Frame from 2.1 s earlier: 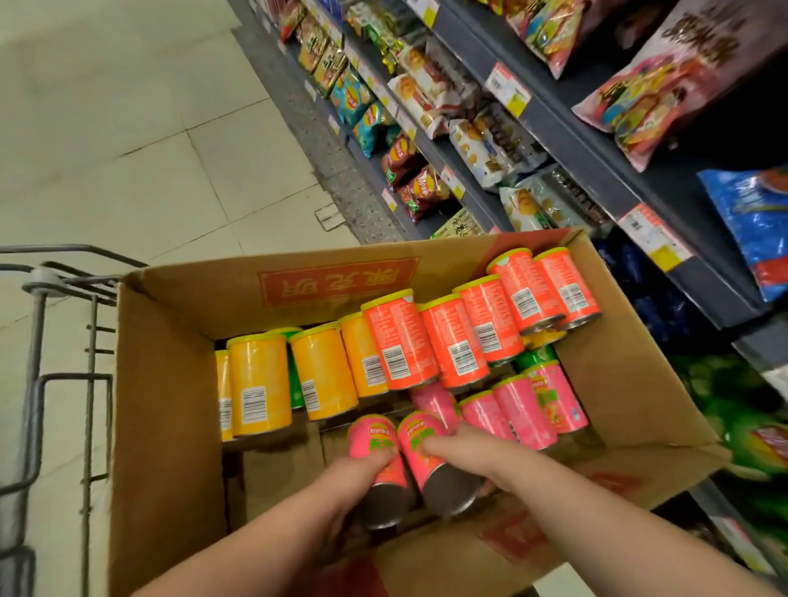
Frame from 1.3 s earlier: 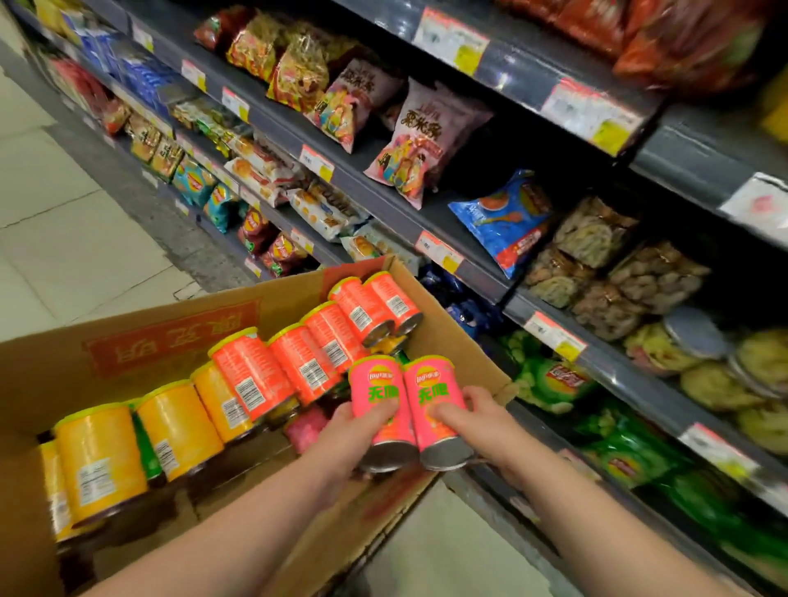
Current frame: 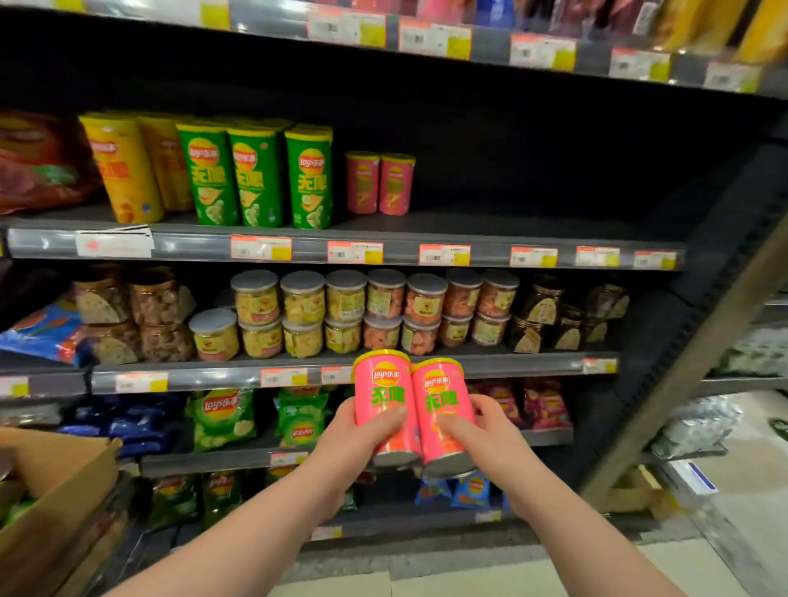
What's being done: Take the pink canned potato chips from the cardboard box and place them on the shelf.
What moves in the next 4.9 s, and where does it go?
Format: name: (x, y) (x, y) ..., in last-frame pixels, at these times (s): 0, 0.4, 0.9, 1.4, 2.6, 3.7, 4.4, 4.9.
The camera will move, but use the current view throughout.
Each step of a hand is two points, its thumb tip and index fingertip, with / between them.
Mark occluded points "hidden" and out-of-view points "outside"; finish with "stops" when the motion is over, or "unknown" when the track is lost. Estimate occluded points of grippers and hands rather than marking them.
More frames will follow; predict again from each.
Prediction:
pink chip can: (387, 405) (447, 316) (380, 232) (322, 216) (398, 181) (401, 189) (409, 183) (409, 183)
pink chip can: (445, 415) (500, 336) (449, 238) (376, 199) (348, 200) stops
left hand: (410, 400)/(389, 396) (464, 319)/(450, 308) (394, 240)/(384, 231) (345, 220)/(317, 214) (413, 198)/(380, 162) (395, 243)/(374, 240) (379, 266)/(364, 254) (353, 354)/(332, 351)
right hand: (434, 414)/(453, 397) (490, 323)/(508, 309) (435, 232)/(449, 215) (369, 199)/(382, 169) (391, 193)/(395, 170) (395, 200)/(400, 180) (393, 257)/(384, 256) (372, 342)/(366, 343)

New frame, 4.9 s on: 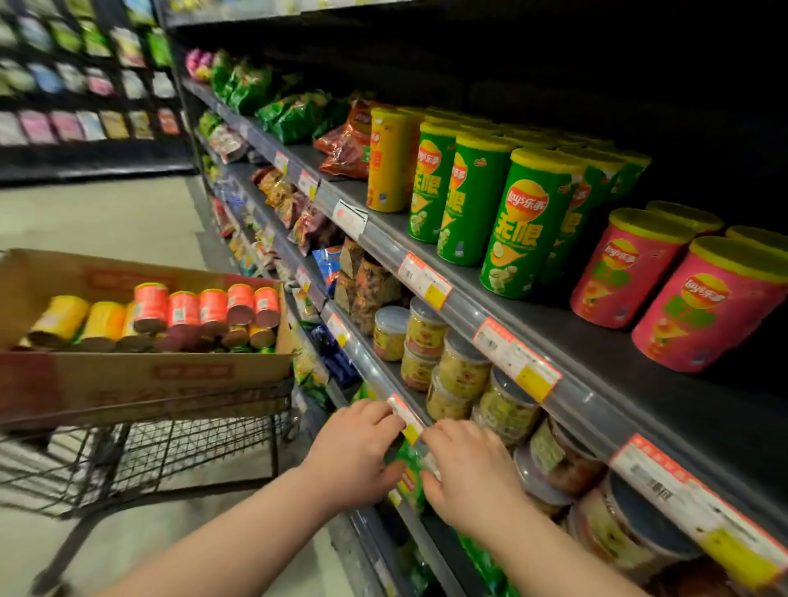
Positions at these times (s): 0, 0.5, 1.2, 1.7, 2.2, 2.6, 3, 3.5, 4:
pink chip can: hidden hidden hidden (200, 371) (200, 371) (200, 371) (199, 376) (196, 372) (201, 354)
left hand: (399, 471)/(394, 442) (291, 493)/(289, 473) (113, 452)/(124, 428) (112, 370)/(130, 365) (160, 352)/(160, 344) (172, 369)/(166, 364) (188, 364)/(173, 376) (180, 370)/(162, 381) (173, 346)/(161, 363)
right hand: (423, 484)/(430, 476) (317, 483)/(327, 456) (158, 439)/(177, 424) (163, 358)/(176, 348) (204, 347)/(210, 348) (203, 377)/(214, 378) (189, 385)/(217, 374) (178, 385)/(211, 374) (201, 344)/(208, 358)

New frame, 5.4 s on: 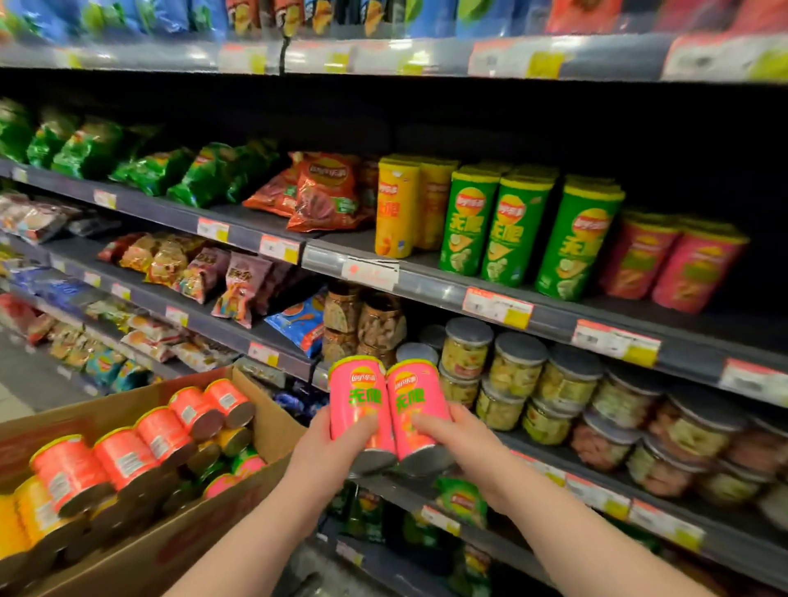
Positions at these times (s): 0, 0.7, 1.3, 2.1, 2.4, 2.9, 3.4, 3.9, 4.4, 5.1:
pink chip can: (361, 412) (639, 330) (638, 313) (611, 296) (638, 289) (736, 277) (709, 285) (702, 274) (697, 273) (698, 270)
pink chip can: (420, 415) (744, 299) (660, 277) (642, 263) (657, 256) (657, 256) (648, 259) stops
left hand: (379, 408)/(366, 405) (679, 346)/(619, 320) (684, 331)/(607, 301) (632, 312)/(592, 283) (670, 311)/(620, 271) (730, 293)/(657, 248) (704, 300)/(669, 272) (679, 295)/(660, 269) (672, 303)/(654, 280) (662, 349)/(622, 335)
right hand: (402, 410)/(412, 401) (705, 319)/(732, 289) (643, 301)/(661, 263) (621, 282)/(646, 273) (651, 272)/(670, 270) (710, 291)/(743, 262) (693, 297)/(720, 268) (690, 286)/(712, 266) (685, 291)/(703, 276) (688, 338)/(682, 322)

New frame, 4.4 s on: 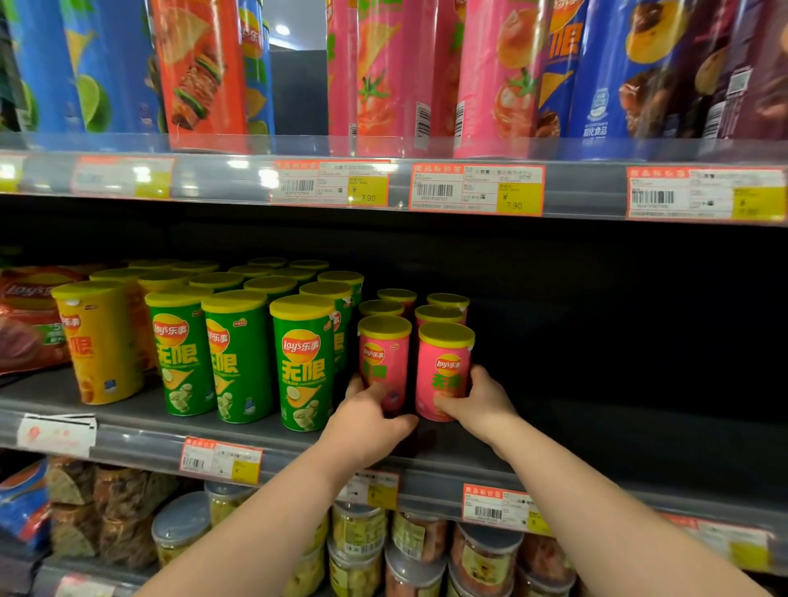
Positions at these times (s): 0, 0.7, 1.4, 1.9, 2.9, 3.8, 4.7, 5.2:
pink chip can: (384, 362) (387, 344) stops
left hand: (414, 417)/(403, 387) (389, 492)/(362, 471) outside outside outside outside outside outside
right hand: (432, 395)/(454, 371) (411, 474)/(411, 448) outside outside outside outside outside outside

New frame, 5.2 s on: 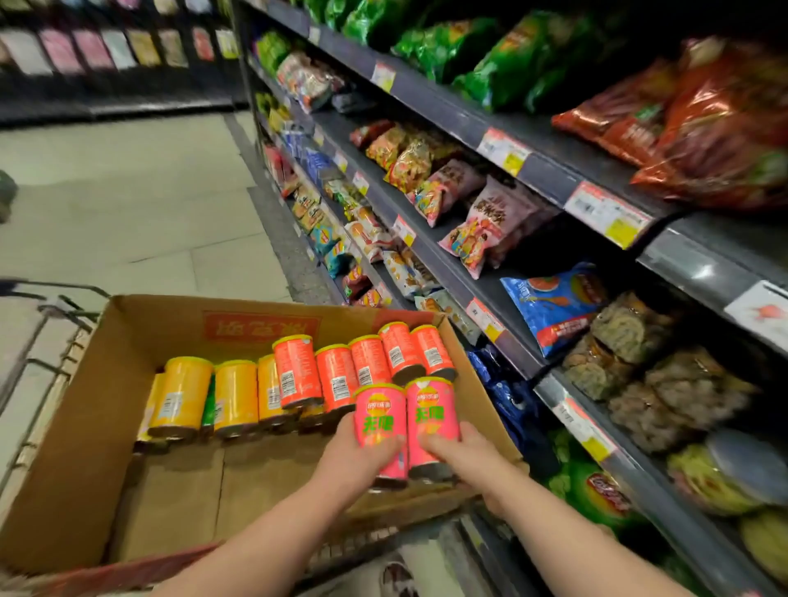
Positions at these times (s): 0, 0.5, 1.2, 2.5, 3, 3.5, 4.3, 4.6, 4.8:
pink chip can: (382, 433) (486, 492) outside hidden hidden hidden hidden hidden hidden
pink chip can: (432, 426) (567, 513) outside hidden hidden hidden hidden hidden hidden
left hand: (413, 437)/(384, 422) (524, 520)/(480, 450) outside unknown
right hand: (417, 435)/(430, 426) (532, 527)/(554, 495) outside unknown

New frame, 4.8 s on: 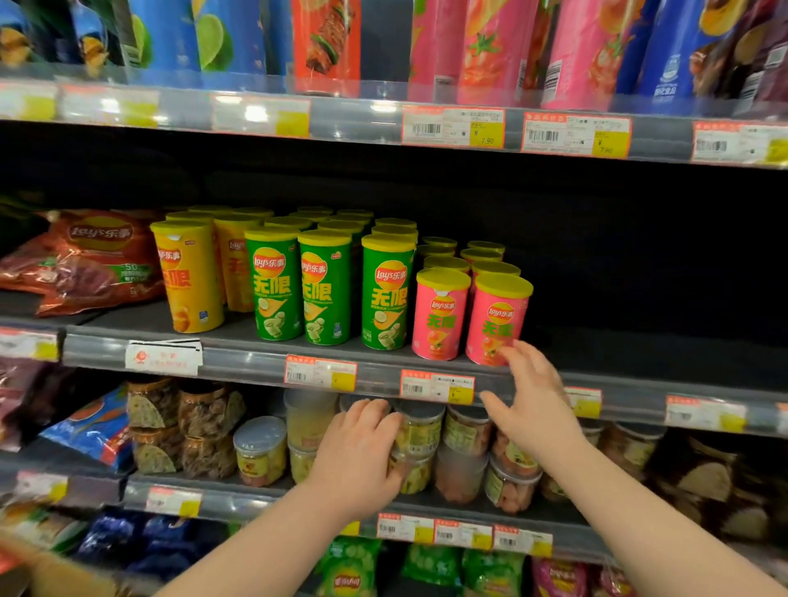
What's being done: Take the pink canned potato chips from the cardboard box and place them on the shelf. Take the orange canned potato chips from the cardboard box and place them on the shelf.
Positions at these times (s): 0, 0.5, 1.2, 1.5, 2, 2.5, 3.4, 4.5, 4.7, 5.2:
orange chip can: hidden outside outside outside outside outside outside outside outside (237, 583)
left hand: (403, 471)/(391, 440) (275, 583)/(272, 527) outside outside outside outside outside outside outside outside
right hand: (479, 385)/(495, 339) (326, 552)/(329, 508) outside outside outside outside outside outside outside outside/(228, 542)

